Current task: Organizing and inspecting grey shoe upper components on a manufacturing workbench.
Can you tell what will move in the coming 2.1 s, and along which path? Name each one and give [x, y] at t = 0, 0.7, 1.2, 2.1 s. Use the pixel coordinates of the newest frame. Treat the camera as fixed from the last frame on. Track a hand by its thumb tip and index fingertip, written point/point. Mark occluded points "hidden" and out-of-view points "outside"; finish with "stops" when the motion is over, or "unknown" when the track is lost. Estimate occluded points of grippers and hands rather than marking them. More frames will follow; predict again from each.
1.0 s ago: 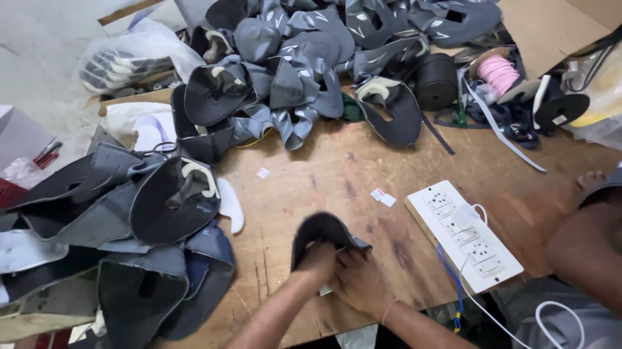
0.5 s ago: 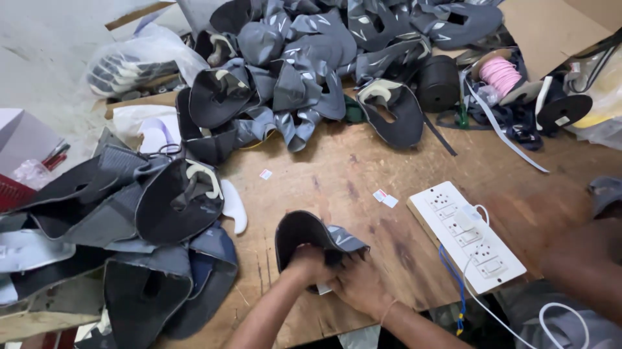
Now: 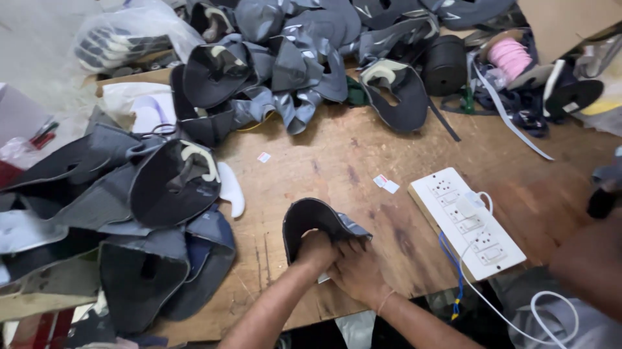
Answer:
grey shoe upper with black lining: [321, 231] [324, 224] [321, 247] [343, 271]
left hand: [336, 249]/[326, 249] [333, 235]/[333, 232] [337, 243]/[345, 239] [368, 315]/[366, 269]
right hand: [329, 270]/[337, 260] [336, 290]/[340, 262] [329, 280]/[331, 254] [364, 300]/[366, 284]

